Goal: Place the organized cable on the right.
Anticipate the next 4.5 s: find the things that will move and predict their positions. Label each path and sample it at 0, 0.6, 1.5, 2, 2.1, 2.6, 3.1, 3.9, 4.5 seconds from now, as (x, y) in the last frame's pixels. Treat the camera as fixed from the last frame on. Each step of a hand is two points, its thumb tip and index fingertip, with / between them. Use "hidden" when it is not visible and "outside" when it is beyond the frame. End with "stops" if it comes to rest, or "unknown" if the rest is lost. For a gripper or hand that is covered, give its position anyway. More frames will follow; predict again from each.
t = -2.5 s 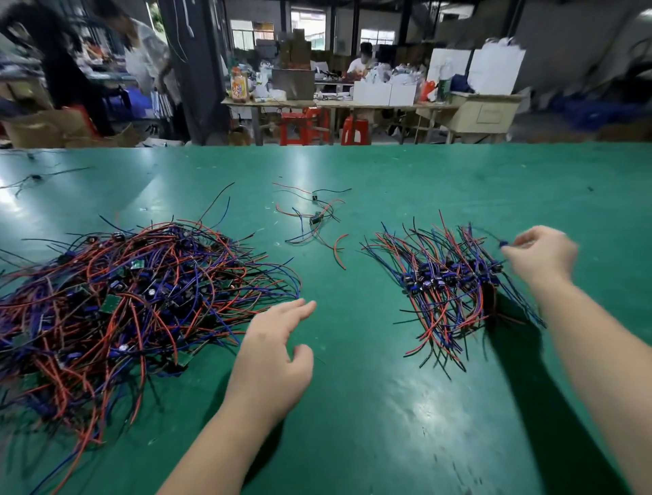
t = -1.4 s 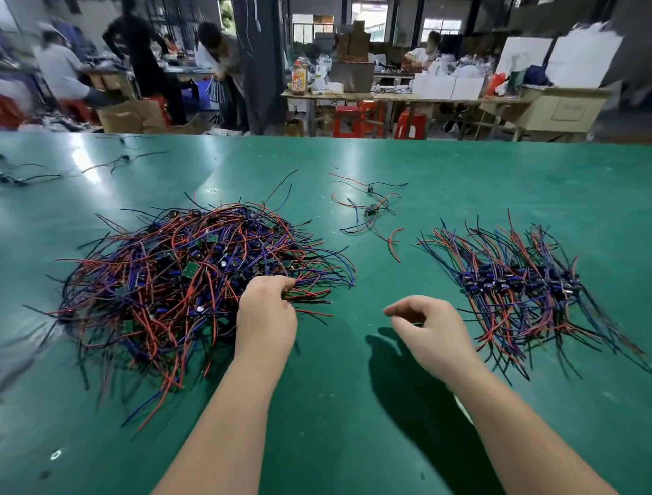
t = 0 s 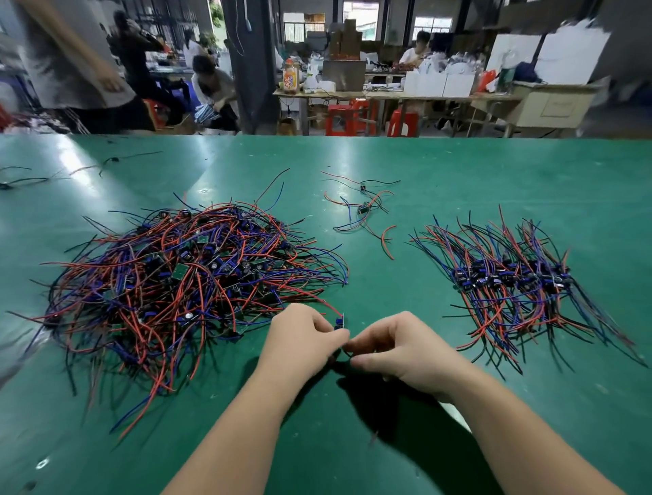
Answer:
small circuit board with red, blue and black wires: (340, 324) (385, 302) (394, 340) (374, 303) (358, 282) (383, 311) (389, 325) (375, 327) (516, 233)
left hand: (345, 332)/(333, 345) (378, 318)/(401, 324) (404, 338)/(394, 356) (377, 302)/(376, 318) (359, 288)/(364, 294) (401, 328)/(379, 326) (403, 331)/(398, 342) (391, 329)/(381, 332) (340, 289)/(347, 304)
right hand: (347, 364)/(343, 356) (390, 292)/(379, 284) (450, 271)/(465, 273) (464, 258)/(441, 280) (391, 291)/(394, 285) (385, 299)/(382, 294) (384, 311)/(378, 300) (450, 265)/(460, 268) (512, 246)/(517, 231)

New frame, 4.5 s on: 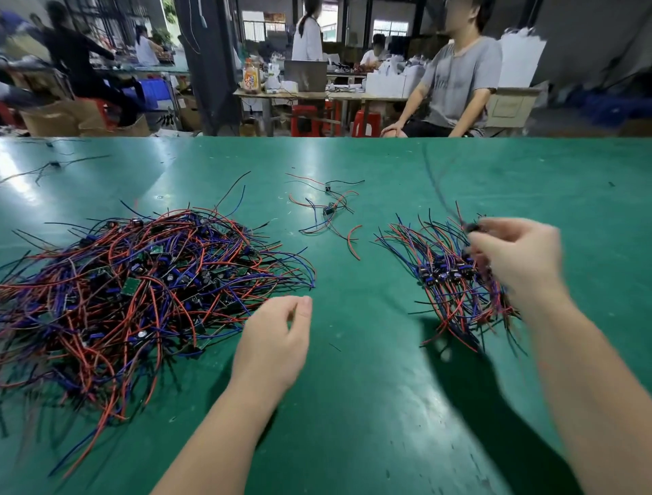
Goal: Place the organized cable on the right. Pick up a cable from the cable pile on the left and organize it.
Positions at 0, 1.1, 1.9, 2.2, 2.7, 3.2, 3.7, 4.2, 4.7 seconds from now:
small circuit board with red, blue and black wires: hidden hidden hidden (361, 291) (341, 303) (347, 321) (347, 323) (349, 345) (335, 319)
left hand: (306, 294)/(313, 309) (237, 305)/(226, 278) (301, 309)/(301, 277) (344, 356)/(352, 331) (336, 317)/(328, 313) (338, 332)/(343, 323) (351, 329)/(353, 326) (352, 353)/(351, 355) (341, 325)/(340, 323)
right hand: (469, 241)/(472, 227) (317, 344)/(308, 343) (320, 307)/(308, 314) (360, 278)/(347, 270) (345, 295)/(331, 290) (339, 301)/(346, 300) (351, 304)/(342, 301) (385, 276)/(390, 273) (430, 253)/(434, 256)

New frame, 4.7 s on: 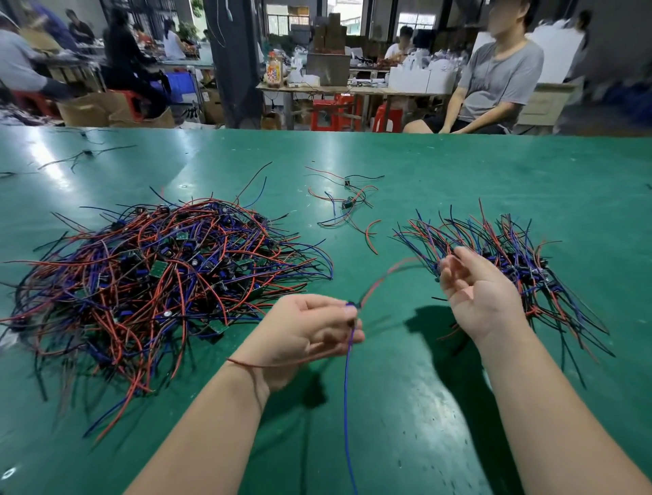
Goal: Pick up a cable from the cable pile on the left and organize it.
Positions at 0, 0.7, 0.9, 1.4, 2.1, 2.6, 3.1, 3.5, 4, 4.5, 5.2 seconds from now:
small circuit board with red, blue and black wires: (352, 309) (348, 279) (358, 291) (366, 318) (367, 340) (374, 268) (454, 281) hidden hidden hidden hidden
small circuit board with red, blue and black wires: hidden hidden hidden hidden hidden hidden hidden hidden (272, 262) (343, 290) (351, 304)
left hand: (358, 315)/(357, 313) (344, 280)/(349, 284) (370, 303)/(365, 304) (385, 326)/(375, 334) (385, 346)/(369, 349) (340, 278)/(365, 292) (272, 295)/(255, 269) (266, 290)/(250, 283) (271, 264)/(271, 248) (323, 267)/(324, 263) (354, 295)/(355, 316)
right hand: (451, 249)/(454, 252) (359, 278)/(357, 273) (364, 278)/(366, 268) (357, 307)/(364, 300) (459, 250)/(454, 262) (365, 274)/(370, 267) (447, 280)/(451, 286) (360, 289)/(355, 293) (319, 323)/(312, 323) (348, 286)/(341, 276) (349, 290)/(350, 291)

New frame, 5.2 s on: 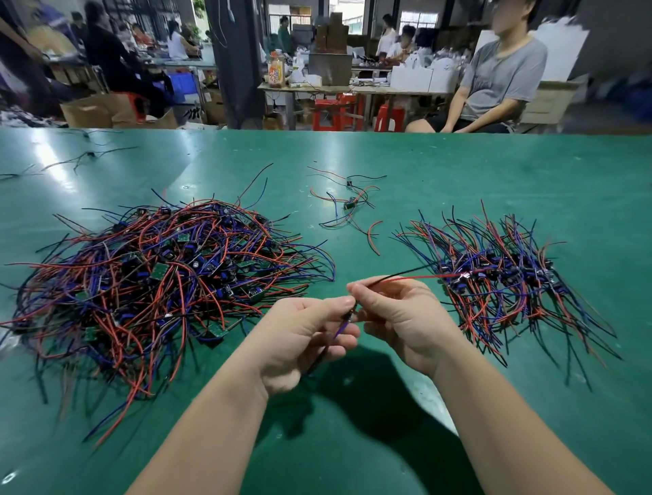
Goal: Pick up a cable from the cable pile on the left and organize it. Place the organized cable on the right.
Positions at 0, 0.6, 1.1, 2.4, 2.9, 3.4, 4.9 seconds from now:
small circuit board with red, blue and black wires: (352, 306) (371, 332) (336, 276) (392, 366) (371, 326) (358, 315) hidden
left hand: (355, 298)/(357, 319) (380, 326)/(385, 347) (340, 283)/(342, 278) (410, 372)/(393, 379) (387, 329)/(370, 332) (373, 329)/(366, 317) (244, 297)/(256, 269)
right hand: (351, 292)/(352, 293) (440, 246)/(427, 256) (343, 296)/(342, 278) (416, 260)/(420, 267) (439, 258)/(428, 268) (349, 311)/(346, 318) (343, 312)/(335, 315)

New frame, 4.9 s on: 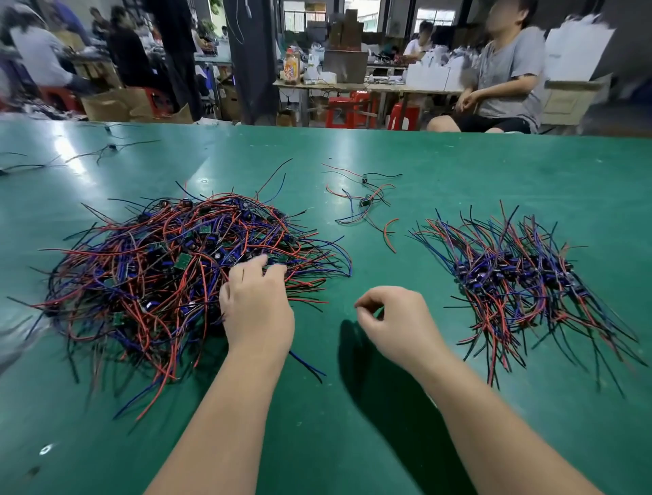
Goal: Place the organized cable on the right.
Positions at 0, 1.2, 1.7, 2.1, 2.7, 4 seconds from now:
small circuit board with red, blue and black wires: hidden (345, 299) (377, 285) (390, 279) (376, 190) (367, 206)
left hand: (264, 289)/(276, 262) (350, 265)/(339, 252) (369, 282)/(368, 276) (373, 301)/(375, 294) (334, 284)/(341, 284) (288, 276)/(282, 251)
right hand: (361, 307)/(353, 310) (348, 291)/(341, 292) (377, 275)/(376, 272) (394, 264)/(381, 265) (385, 181)/(390, 185) (380, 219)/(387, 223)

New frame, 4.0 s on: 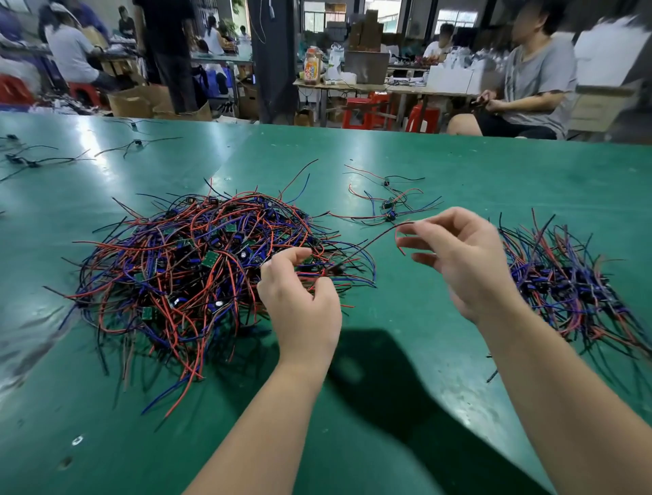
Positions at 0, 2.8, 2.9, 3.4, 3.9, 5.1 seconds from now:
small circuit board with red, blue and black wires: (324, 272) (261, 178) (301, 175) (365, 262) (407, 311) (420, 362)
left hand: (316, 279)/(311, 253) (342, 286)/(350, 278) (338, 277)/(347, 265) (363, 260)/(369, 251) (415, 322)/(380, 263) (438, 351)/(440, 367)
right hand: (413, 225)/(421, 229) (301, 196)/(300, 199) (338, 197)/(339, 197) (390, 333)/(385, 329) (404, 307)/(390, 309) (498, 258)/(502, 254)

